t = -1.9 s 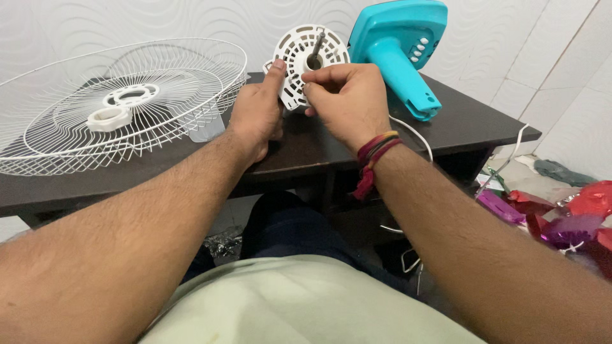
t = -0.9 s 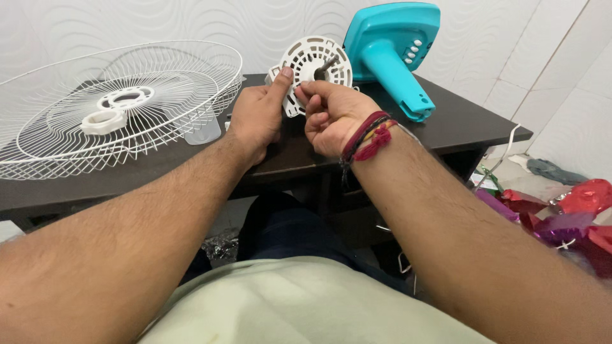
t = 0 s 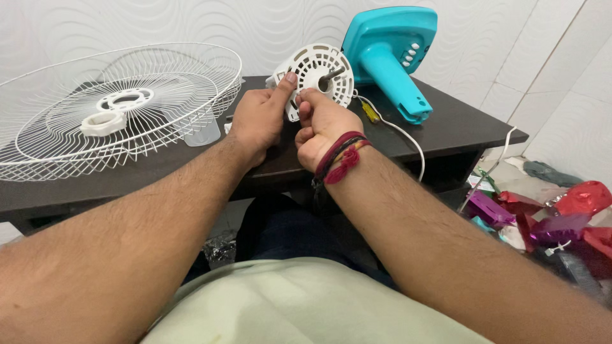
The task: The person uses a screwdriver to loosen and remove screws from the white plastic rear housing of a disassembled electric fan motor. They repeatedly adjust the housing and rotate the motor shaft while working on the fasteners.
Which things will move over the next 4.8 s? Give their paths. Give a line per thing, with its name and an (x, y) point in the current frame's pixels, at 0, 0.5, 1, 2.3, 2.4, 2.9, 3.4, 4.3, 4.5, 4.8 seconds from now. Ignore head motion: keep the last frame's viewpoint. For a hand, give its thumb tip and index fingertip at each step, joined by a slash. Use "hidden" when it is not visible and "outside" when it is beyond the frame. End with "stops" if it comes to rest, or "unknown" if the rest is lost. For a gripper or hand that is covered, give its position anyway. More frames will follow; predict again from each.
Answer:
left hand: (290, 75)/(293, 114) (288, 75)/(293, 112) (288, 75)/(288, 112) (293, 80)/(293, 115) (293, 79)/(293, 116) (303, 88)/(297, 122) (301, 87)/(302, 119) (285, 53)/(278, 88) (288, 56)/(287, 90) (283, 64)/(290, 97)
right hand: (304, 90)/(309, 94) (299, 90)/(306, 92) (303, 92)/(306, 93) (302, 88)/(307, 91) (303, 90)/(307, 91) (310, 96)/(312, 101) (325, 105)/(328, 105) (325, 118)/(325, 46) (324, 120)/(320, 59) (314, 121)/(317, 48)

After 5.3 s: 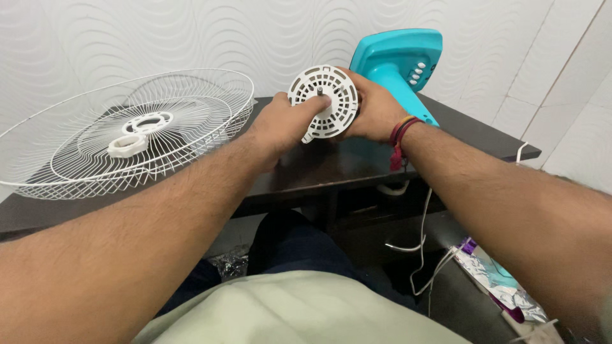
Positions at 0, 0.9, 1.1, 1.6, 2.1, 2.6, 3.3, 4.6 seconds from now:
white fan motor housing: (323, 101) (309, 93) (310, 93) (310, 91) (307, 90) (304, 92) (310, 94) (309, 94)
left hand: (327, 100)/(295, 105) (298, 77)/(279, 85) (301, 77)/(286, 82) (303, 78)/(291, 97) (298, 78)/(293, 107) (307, 85)/(288, 115) (307, 88)/(295, 115) (306, 88)/(297, 102)
right hand: (329, 138)/(327, 71) (312, 140)/(320, 46) (308, 133)/(322, 54) (328, 131)/(313, 53) (330, 130)/(302, 56) (326, 131)/(299, 58) (362, 74)/(353, 66) (325, 91)/(326, 83)

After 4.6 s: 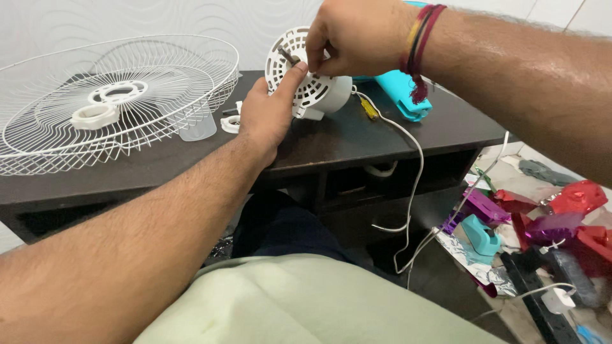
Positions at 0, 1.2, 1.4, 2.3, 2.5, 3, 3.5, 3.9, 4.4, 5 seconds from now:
yellow-handled screwdriver: (368, 108) (368, 108) (368, 108) (368, 108) (366, 104) (357, 73) (325, 27) (323, 42) (324, 44) (344, 59)
left hand: (301, 66)/(290, 82) (299, 64)/(286, 88) (305, 67)/(285, 90) (310, 75)/(278, 95) (311, 75)/(277, 94) (307, 74)/(272, 92) (304, 79)/(270, 98) stops
right hand: (321, 70)/(322, 61) (327, 81)/(318, 76) (327, 82)/(318, 75) (373, 88)/(374, 85) (362, 111)/(369, 99) (364, 72)/(368, 69) (341, 11)/(325, 21) (328, 22)/(317, 28) (330, 23)/(319, 28) (341, 51)/(338, 41)

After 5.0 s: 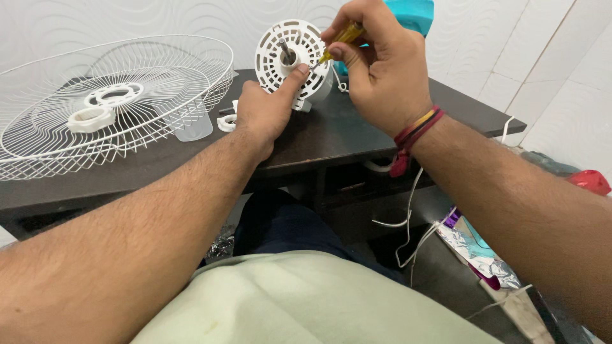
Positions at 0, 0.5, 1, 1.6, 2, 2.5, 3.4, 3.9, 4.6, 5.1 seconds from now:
yellow-handled screwdriver: (340, 42) (315, 47) (331, 58) (332, 57) (336, 38) (331, 38) (316, 29) (306, 39) (321, 35) (327, 19)
right hand: (340, 42)/(336, 31) (322, 44)/(292, 13) (336, 59)/(323, 48) (336, 56)/(326, 43) (345, 35)/(340, 20) (330, 35)/(321, 9) (330, 18)/(309, 21) (310, 22)/(287, 22) (322, 27)/(324, 19) (330, 22)/(336, 13)

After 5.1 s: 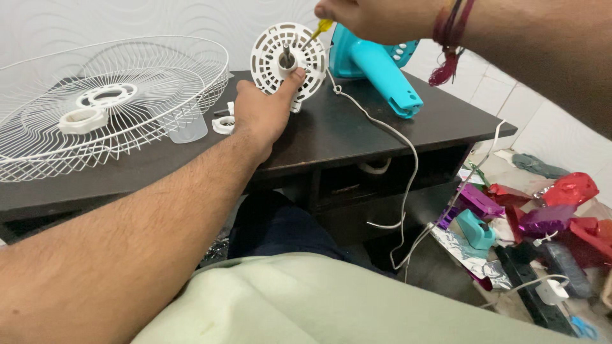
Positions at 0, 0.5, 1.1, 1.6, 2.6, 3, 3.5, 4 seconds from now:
yellow-handled screwdriver: (322, 27) (326, 51) (315, 65) (320, 76) (332, 70) (324, 66) (321, 67) (332, 61)
right hand: (324, 28)/(329, 19) (328, 42)/(335, 35) (314, 43)/(332, 46) (325, 75)/(325, 74) (331, 57)/(334, 60) (330, 53)/(331, 56) (330, 47)/(334, 52) (333, 63)/(334, 49)

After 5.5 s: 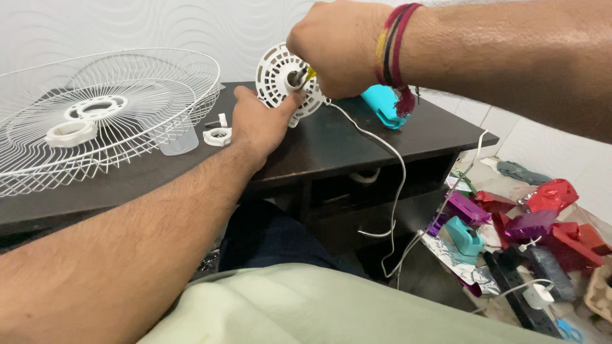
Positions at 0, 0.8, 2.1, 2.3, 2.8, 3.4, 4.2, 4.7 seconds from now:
yellow-handled screwdriver: (311, 74) (329, 69) (338, 63) (347, 64) (354, 85) (304, 69) (295, 63) (304, 65)
right hand: (332, 76)/(332, 61) (333, 71)/(347, 64) (332, 73)/(339, 66) (347, 60)/(351, 59) (331, 97)/(333, 94) (305, 88)/(313, 82) (298, 92)/(305, 78) (301, 94)/(310, 89)

